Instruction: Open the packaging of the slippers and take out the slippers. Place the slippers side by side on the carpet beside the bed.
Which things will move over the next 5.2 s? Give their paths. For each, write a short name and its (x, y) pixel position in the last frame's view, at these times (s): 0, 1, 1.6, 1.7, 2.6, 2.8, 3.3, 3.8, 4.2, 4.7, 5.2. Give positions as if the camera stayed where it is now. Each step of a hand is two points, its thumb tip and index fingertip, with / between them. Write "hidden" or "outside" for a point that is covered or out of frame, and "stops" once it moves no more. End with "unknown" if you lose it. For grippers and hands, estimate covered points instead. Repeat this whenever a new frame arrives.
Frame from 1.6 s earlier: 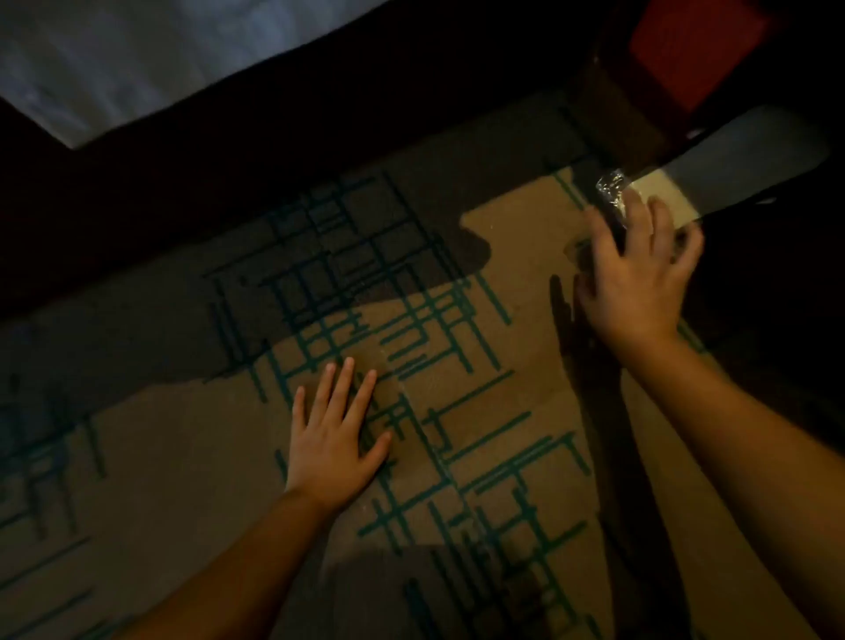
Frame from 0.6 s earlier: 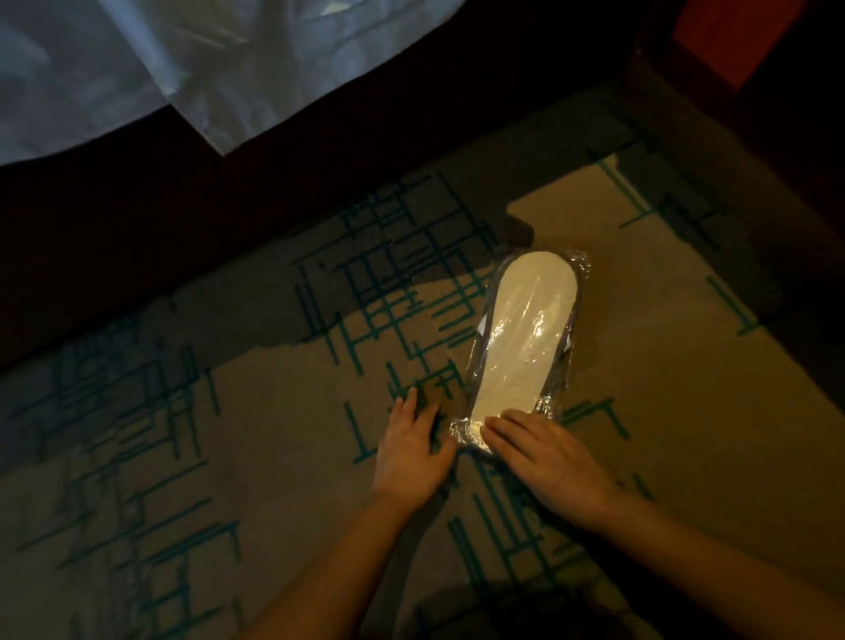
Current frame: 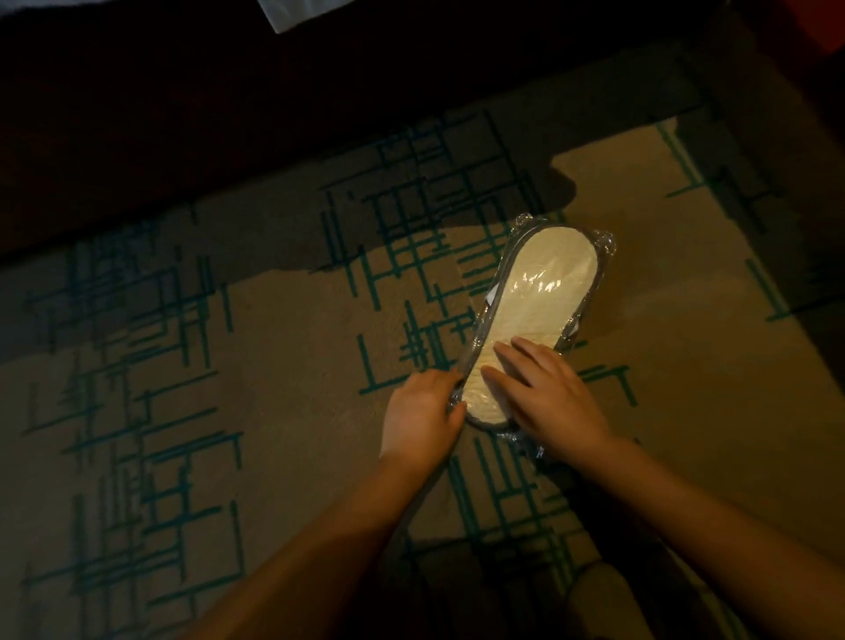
white slipper with grey trim: (532, 321) (480, 325) (450, 344) (439, 350) (357, 317) (367, 334) (446, 334) (461, 326) (449, 333) (456, 348) (449, 316)
white slipper with grey trim: hidden hidden (446, 346) (434, 352) (358, 323) (367, 343) (441, 352) (456, 345) (444, 351) (458, 376) (463, 320)
clear plastic wrapper: (533, 326) (479, 335) (449, 347) (439, 354) (357, 315) (328, 318) (268, 331) (225, 385) (200, 354) stops
left hand: (466, 395)/(465, 367) (415, 455)/(422, 422) (452, 400)/(456, 401) (447, 409)/(454, 405) (399, 365)/(403, 346) (366, 362)/(365, 347) (308, 361)/(313, 352) (322, 430)/(295, 405) (294, 417)/(259, 384) (381, 411)/(380, 374) (439, 390)/(435, 366)
right hand: (510, 417)/(491, 369) (493, 388)/(481, 346) (488, 374)/(489, 331) (481, 376)/(478, 332) (440, 363)/(439, 350) (467, 360)/(460, 336) (558, 343)/(546, 327) (576, 344)/(564, 328) (565, 343)/(549, 327) (559, 325)/(542, 323) (432, 380)/(457, 333)

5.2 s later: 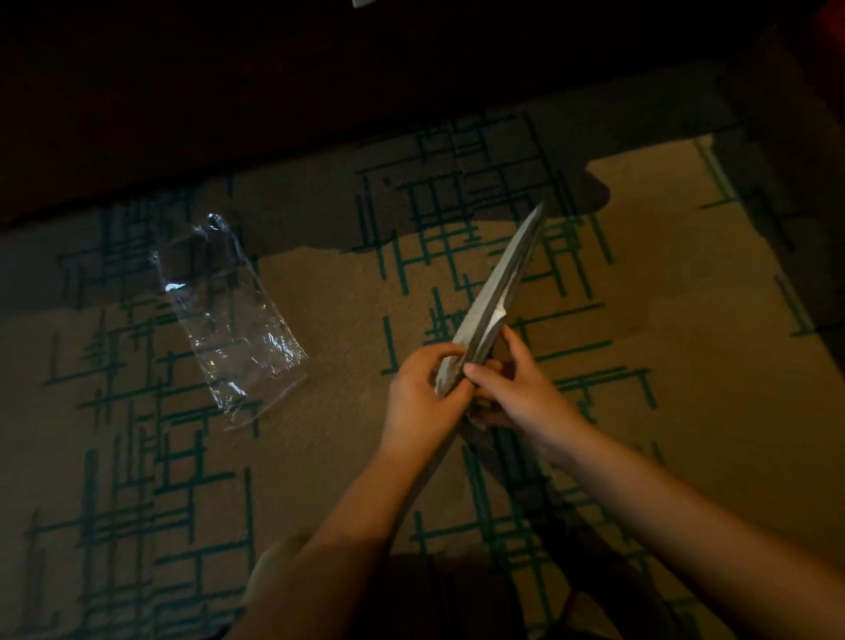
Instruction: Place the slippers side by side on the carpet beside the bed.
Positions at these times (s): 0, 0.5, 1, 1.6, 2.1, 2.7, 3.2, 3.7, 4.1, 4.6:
white slipper with grey trim: (486, 298) (462, 300) (439, 322) (482, 314) (503, 305) (504, 307) (510, 299) (514, 258) (525, 205) (525, 198)
white slipper with grey trim: (498, 305) (486, 314) (534, 307) (537, 254) (407, 327) (417, 326) (435, 317) (443, 283) (449, 231) (452, 223)
left hand: (470, 370)/(467, 347) (460, 385)/(457, 345) (437, 410)/(409, 348) (479, 346)/(457, 321) (388, 387)/(375, 360) (438, 427)/(425, 358) (457, 417)/(442, 361) (464, 378)/(449, 326) (477, 316)/(459, 268) (472, 316)/(462, 279)
right hand: (463, 361)/(488, 319) (501, 360)/(506, 324) (567, 359)/(576, 324) (580, 325)/(589, 279) (509, 406)/(493, 344) (508, 407)/(489, 348) (521, 398)/(500, 344) (529, 351)/(505, 310) (534, 294)/(513, 259) (546, 295)/(529, 269)

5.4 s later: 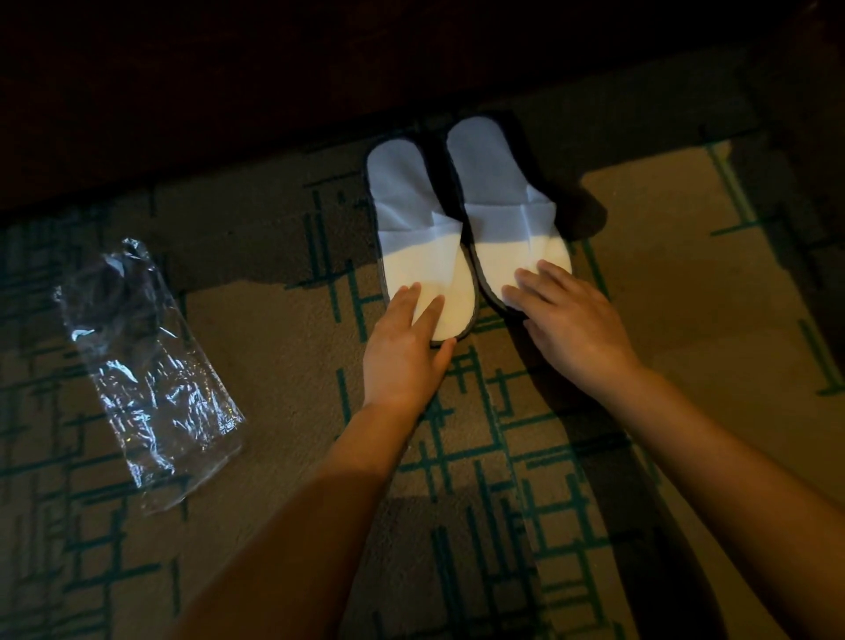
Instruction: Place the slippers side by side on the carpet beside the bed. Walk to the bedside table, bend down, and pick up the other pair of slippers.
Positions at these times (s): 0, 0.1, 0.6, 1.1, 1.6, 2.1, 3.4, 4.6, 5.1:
left hand: (447, 346)/(432, 303) (445, 346)/(430, 303) (447, 346)/(429, 302) (183, 619)/(204, 589) unknown
right hand: (532, 319)/(510, 288) (532, 322)/(511, 290) (524, 328)/(520, 294) (552, 585)/(562, 531) unknown

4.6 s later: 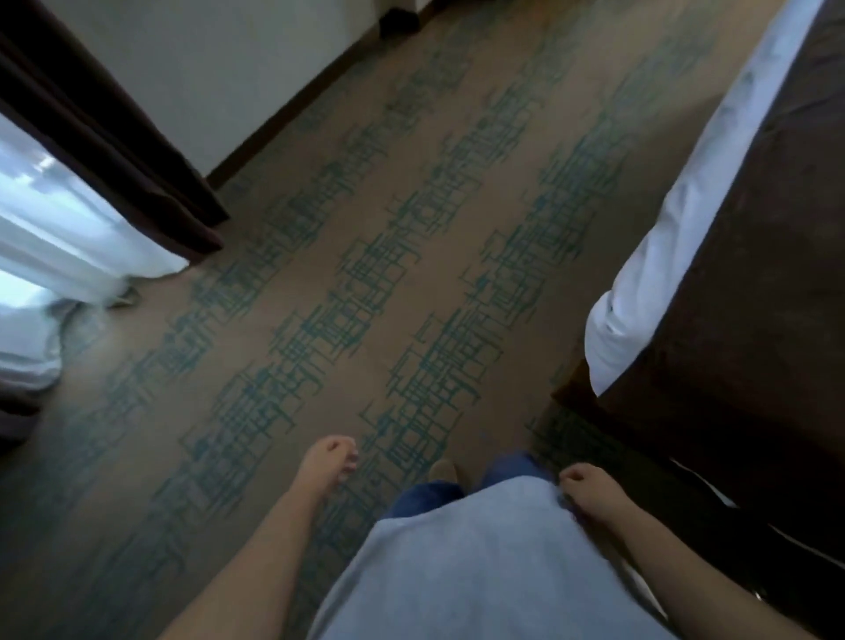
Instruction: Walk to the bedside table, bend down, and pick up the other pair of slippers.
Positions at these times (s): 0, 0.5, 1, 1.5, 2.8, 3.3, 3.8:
left hand: (349, 446)/(358, 449) (375, 298)/(383, 299) (411, 172)/(417, 174) (481, 39)/(486, 37) outside outside outside
right hand: (565, 482)/(561, 483) (535, 341)/(534, 344) (545, 173)/(542, 182) (577, 123)/(570, 128) outside outside outside

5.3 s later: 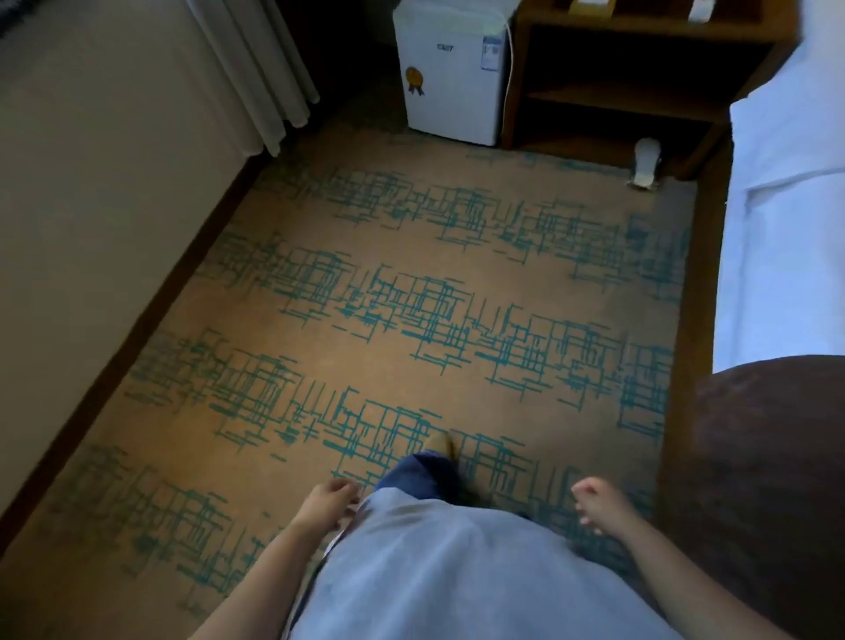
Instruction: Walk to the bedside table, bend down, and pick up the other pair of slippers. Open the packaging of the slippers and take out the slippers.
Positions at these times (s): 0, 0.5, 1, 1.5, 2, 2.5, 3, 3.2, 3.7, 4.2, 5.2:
pair of white slippers with ribbed soles: (646, 162) (646, 162) (646, 162) (646, 162) (646, 162) (646, 162) (646, 162) (646, 162) (646, 162) (644, 162) (614, 190)
clear plastic wrapper: (646, 166) (646, 166) (646, 166) (646, 166) (646, 166) (646, 166) (646, 166) (646, 166) (646, 166) (644, 163) (613, 191)
left hand: (357, 490)/(362, 499) (389, 288)/(400, 290) (477, 202)/(487, 201) (518, 96)/(526, 92) (573, 41)/(582, 39) (586, 117)/(599, 110) (586, 157)/(585, 164) (586, 170)/(582, 174) (583, 191)/(580, 181) (583, 192)/(581, 181) (586, 207)/(583, 200)
right hand: (583, 494)/(578, 508) (566, 419)/(563, 416) (640, 209)/(633, 215) (651, 166)/(639, 175) (682, 129)/(684, 122) (690, 128)/(681, 134) (646, 177)/(643, 181) (638, 189)/(637, 187) (637, 194)/(644, 179) (638, 195)/(638, 179) (597, 223)/(598, 212)

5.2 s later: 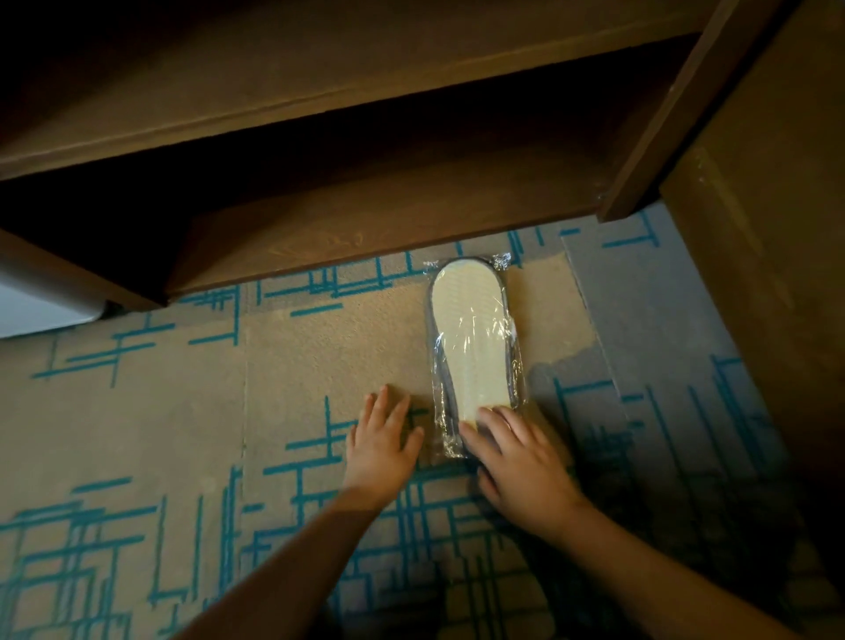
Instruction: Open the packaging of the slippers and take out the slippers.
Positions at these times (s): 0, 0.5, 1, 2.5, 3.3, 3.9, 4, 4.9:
pair of white slippers with ribbed soles: (474, 351) (472, 359) (470, 357) (364, 343) (354, 362) (394, 381) (396, 380) (439, 384)
clear plastic wrapper: (474, 354) (473, 365) (470, 365) (375, 353) (369, 369) (339, 377) (318, 375) (202, 372)
left hand: (420, 425)/(405, 390) (428, 445)/(428, 438) (431, 496)/(435, 496) (398, 393)/(396, 394) (399, 403)/(402, 403) (325, 405)/(332, 400) (306, 400)/(314, 395) (304, 425)/(282, 389)
right hand: (478, 482)/(464, 431) (482, 478)/(459, 443) (484, 447)/(456, 419) (515, 404)/(513, 385) (449, 390)/(451, 371) (496, 397)/(486, 382) (500, 393)/(488, 383) (549, 387)/(549, 370)

